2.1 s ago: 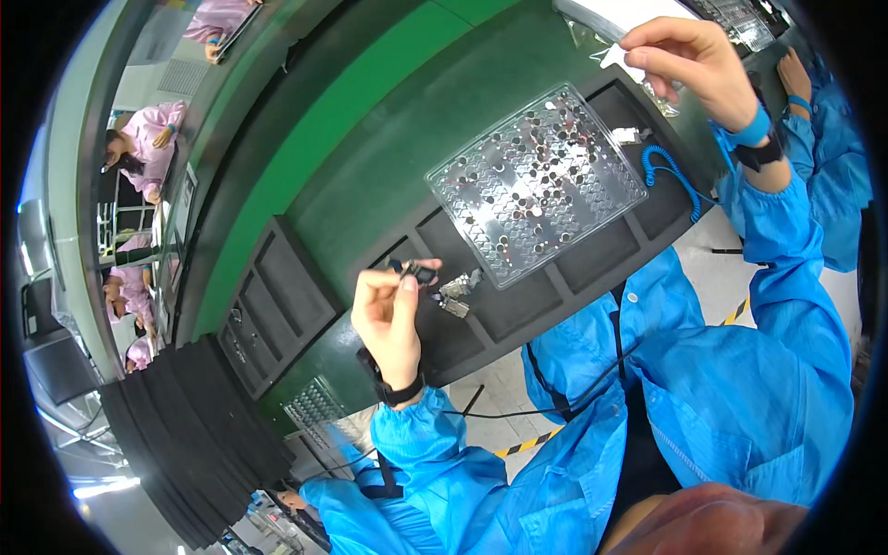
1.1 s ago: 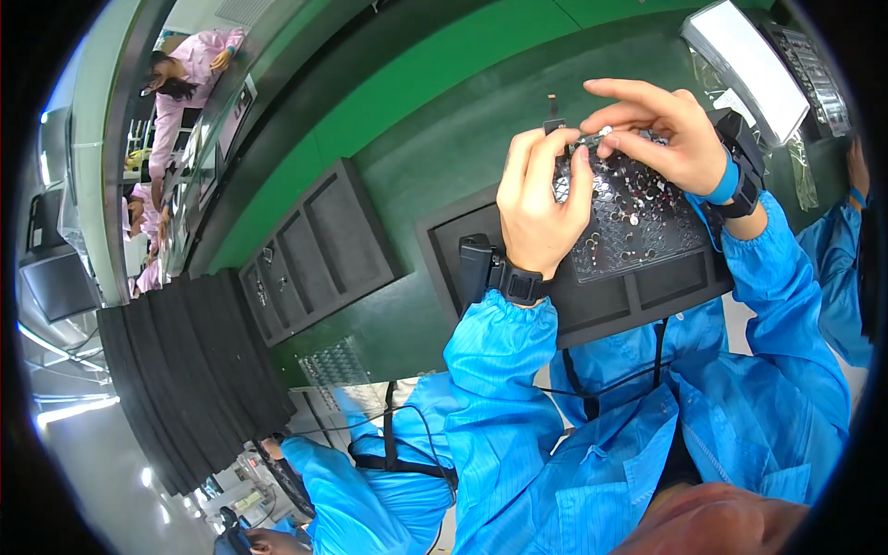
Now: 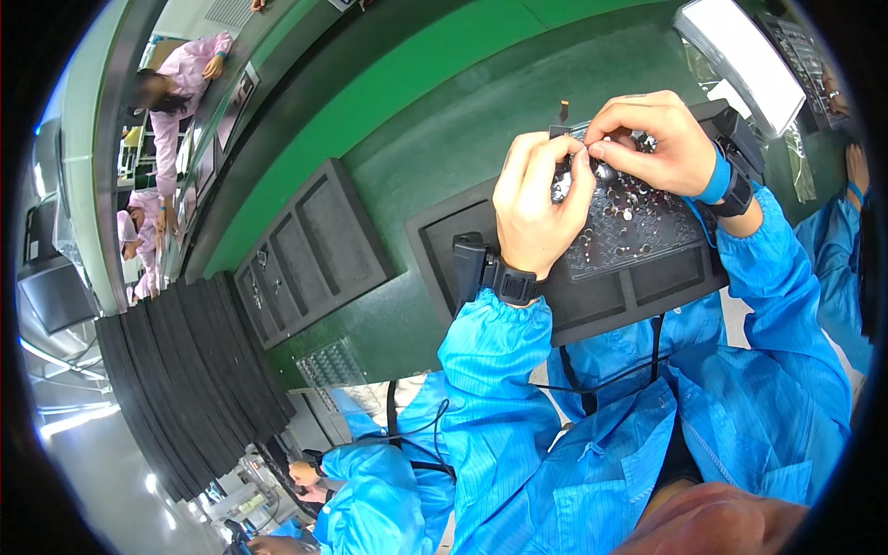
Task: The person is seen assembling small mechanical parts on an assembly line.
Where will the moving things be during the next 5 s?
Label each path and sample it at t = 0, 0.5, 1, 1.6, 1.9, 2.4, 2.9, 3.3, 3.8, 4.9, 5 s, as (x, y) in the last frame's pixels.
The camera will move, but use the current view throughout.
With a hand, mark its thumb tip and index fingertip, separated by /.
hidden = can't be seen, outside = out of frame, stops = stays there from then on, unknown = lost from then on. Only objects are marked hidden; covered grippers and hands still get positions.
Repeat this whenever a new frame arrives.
small black and silver module with flex cable: (568, 133) (578, 140) (574, 139) (576, 142) (577, 146) (580, 152) (581, 154) (584, 161) stops
tiny round silver motor with wires: (613, 126) (625, 124) (631, 118) (620, 132) (623, 130) (623, 140) (622, 145) hidden hidden hidden hidden
left hand: (580, 155)/(575, 143) (561, 154)/(564, 138) (574, 159)/(575, 136) (569, 146)/(556, 126) (571, 149)/(562, 132) (568, 151)/(567, 139) (568, 152)/(567, 143) (568, 157)/(571, 151) (570, 169)/(572, 163) (570, 185)/(562, 171) (568, 185)/(560, 171)
right hand: (600, 150)/(595, 138) (611, 131)/(610, 125) (620, 128)/(618, 123) (611, 142)/(610, 139) (609, 139)/(609, 133) (611, 143)/(610, 137) (610, 146)/(611, 138) (610, 151)/(611, 143) (609, 169)/(609, 159) stops

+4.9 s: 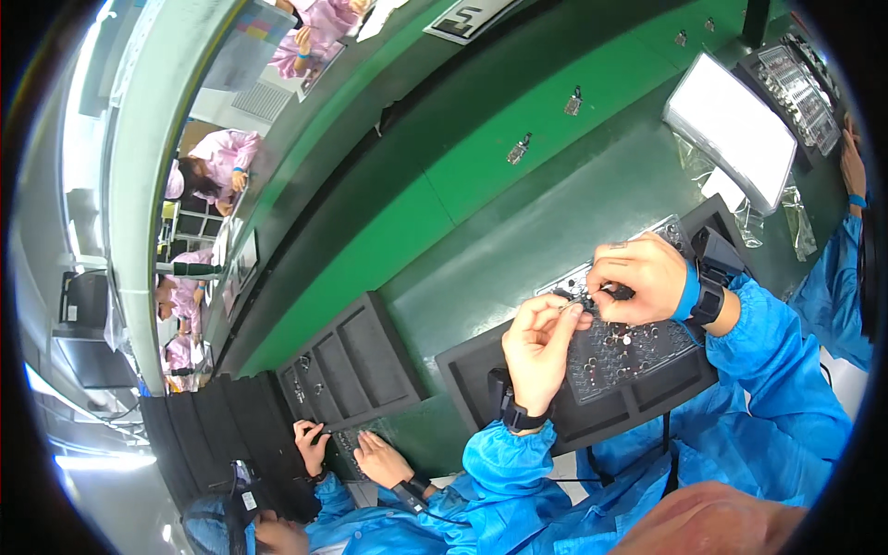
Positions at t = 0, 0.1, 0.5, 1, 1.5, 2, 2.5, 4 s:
small black and silver module with flex cable: (580, 301) (580, 302) (572, 290) (580, 297) (522, 295) (467, 364) (454, 372) (454, 372)
small black and silver module with flex cable: hidden hidden hidden hidden hidden (529, 379) (530, 379) (548, 257)
left hand: (570, 310)/(562, 298) (568, 309)/(560, 298) (569, 298)/(559, 287) (577, 298)/(569, 288) (511, 302)/(499, 293) (452, 367)/(442, 360) (518, 391)/(512, 380) (556, 270)/(560, 256)
right hand: (600, 295)/(602, 290) (598, 296)/(600, 290) (597, 281)/(593, 277) (600, 287)/(595, 282) (601, 252)/(587, 244) (608, 257)/(607, 247) (605, 250)/(610, 246) (606, 244)/(583, 213)

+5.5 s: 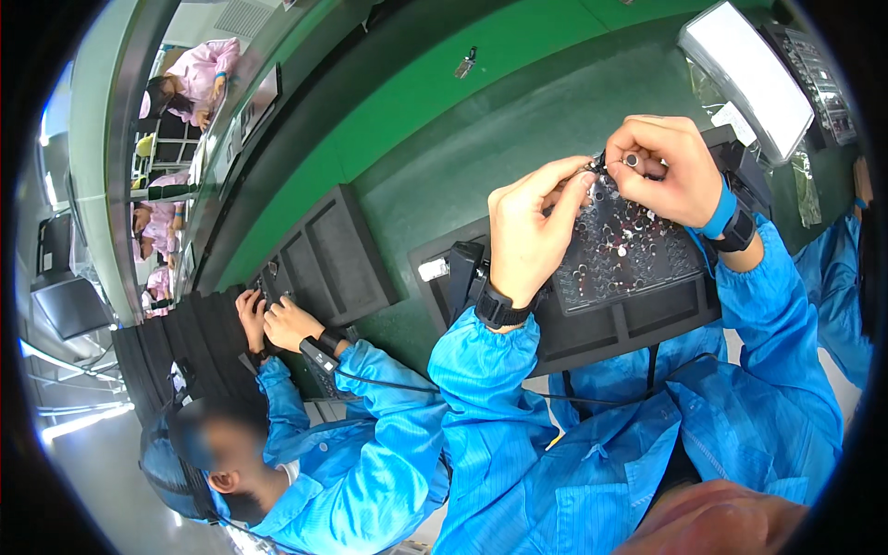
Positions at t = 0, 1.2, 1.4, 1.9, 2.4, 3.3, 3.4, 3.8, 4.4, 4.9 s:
small black and silver module with flex cable: (433, 269) (433, 269) (433, 269) (433, 269) (433, 269) (433, 269) (433, 269) (460, 265) (449, 254) (445, 254)
left hand: (584, 180)/(580, 160) (598, 190)/(597, 165) (598, 191)/(597, 167) (600, 194)/(597, 169) (577, 177)/(575, 161) (466, 288)/(427, 263) (469, 291)/(435, 264) (457, 281)/(453, 262) (443, 271)/(446, 254) (434, 276)/(437, 260)
right hand: (620, 170)/(622, 164) (618, 177)/(618, 169) (619, 176)/(618, 168) (622, 177)/(618, 167) (608, 159)/(599, 145) (626, 106)/(617, 87) (626, 108)/(616, 90) (622, 120)/(614, 103) (619, 127)/(612, 113) (618, 131)/(611, 114)

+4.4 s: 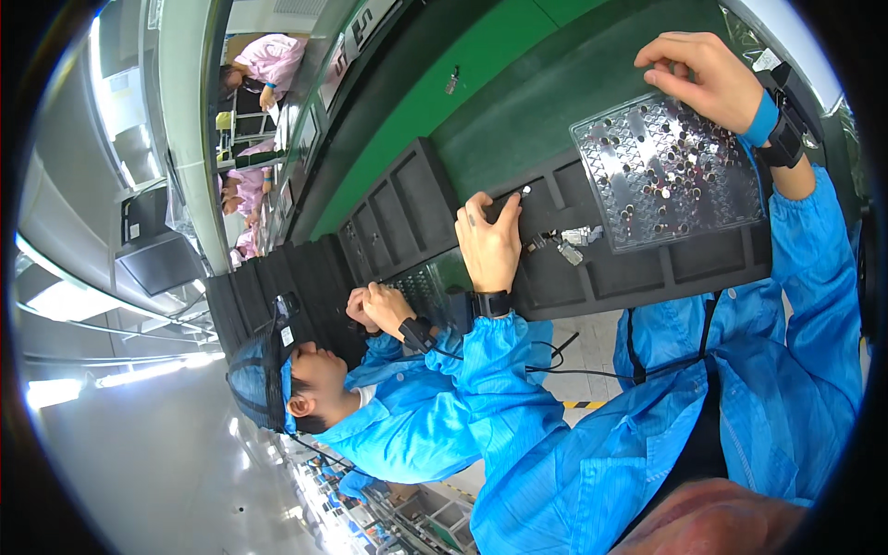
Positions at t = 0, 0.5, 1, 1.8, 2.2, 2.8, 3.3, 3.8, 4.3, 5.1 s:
small black and silver module with flex cable: hidden hidden hidden hidden hidden (533, 14) (533, 14) (533, 14) (513, 38) (525, 112)
left hand: (512, 212)/(514, 196) (504, 216)/(506, 201) (502, 213)/(504, 202) (514, 224)/(511, 213) (520, 226)/(520, 214) (513, 229)/(516, 220) (517, 233)/(522, 216) (519, 219)/(521, 209) (513, 47)/(508, 40) (554, 115)/(544, 94)
right hand: (655, 74)/(648, 62) (653, 78)/(647, 62) (655, 79)/(649, 66) (656, 80)/(650, 67) (657, 81)/(652, 68) (657, 84)/(653, 72) (657, 87)/(653, 75) (658, 86)/(651, 74) (654, 79)/(649, 72) (661, 135)/(659, 129)

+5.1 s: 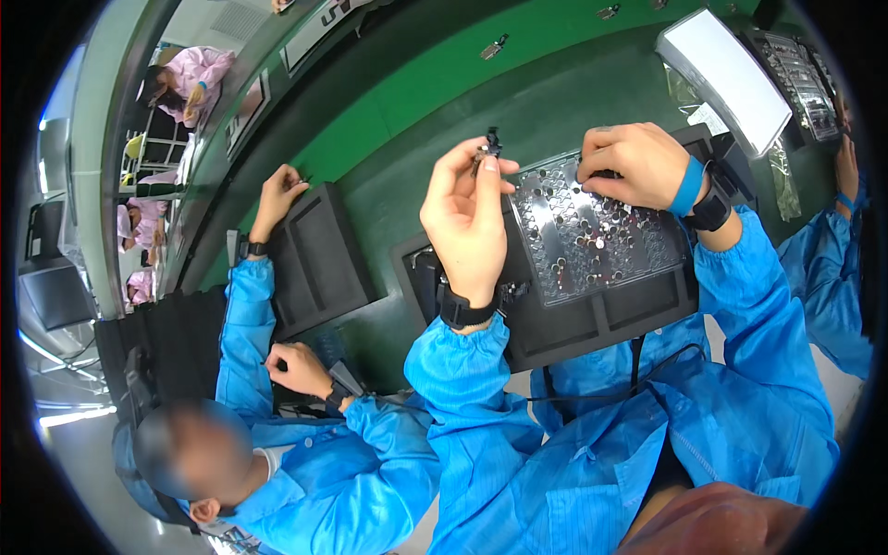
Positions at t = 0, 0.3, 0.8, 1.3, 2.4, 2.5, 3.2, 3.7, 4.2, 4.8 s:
small black and silver module with flex cable: (490, 148) (528, 155) (564, 166) (565, 176) (564, 168) (564, 168) (566, 173) (558, 174) (568, 175) (566, 175)
left hand: (494, 160)/(485, 137) (537, 173)/(524, 147) (559, 184)/(563, 171) (571, 195)/(573, 190) (565, 188)/(570, 178) (567, 189)/(571, 180) (572, 193)/(570, 188) (561, 191)/(557, 171) stops
right hand: (595, 185)/(592, 179) (595, 174)/(595, 168) (593, 169)/(589, 153) (595, 194)/(594, 179) (593, 180)/(592, 169) (593, 181)/(591, 170) (594, 186)/(592, 177) (603, 180)/(599, 169) stops

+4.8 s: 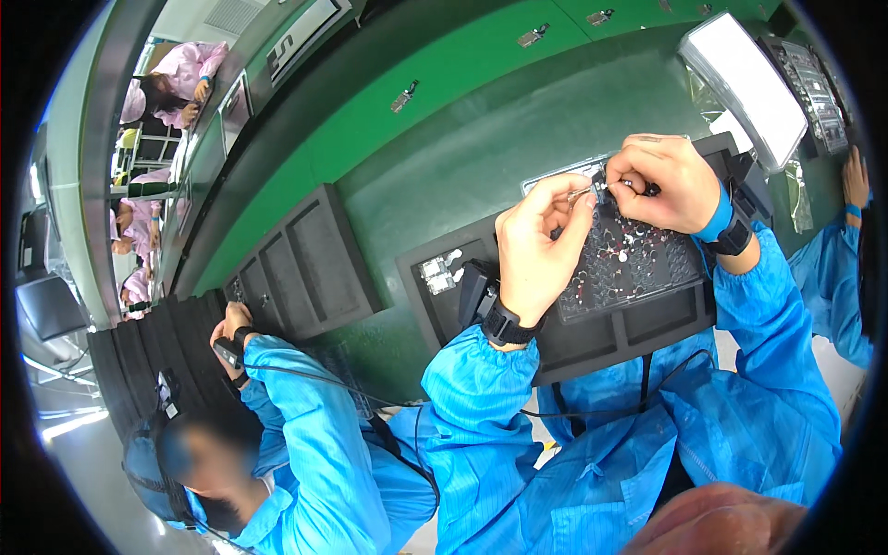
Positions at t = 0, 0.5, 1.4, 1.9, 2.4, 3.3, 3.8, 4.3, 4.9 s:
small black and silver module with flex cable: (594, 189) (594, 189) (594, 195) (595, 190) (603, 196) (414, 306) (441, 297) (456, 291) (452, 289)
left hand: (584, 202)/(581, 180) (588, 203)/(584, 181) (589, 203)/(590, 185) (592, 202)/(591, 182) (597, 207)/(596, 185) (420, 298)/(410, 285) (435, 305)/(426, 295) (446, 307)/(448, 294) (442, 306)/(444, 293)
right hand: (623, 193)/(621, 178) (620, 193)/(624, 180) (620, 194)/(619, 181) (625, 189)/(621, 182) (628, 192)/(625, 185) (598, 182)/(601, 168) (596, 191)/(600, 178) stops

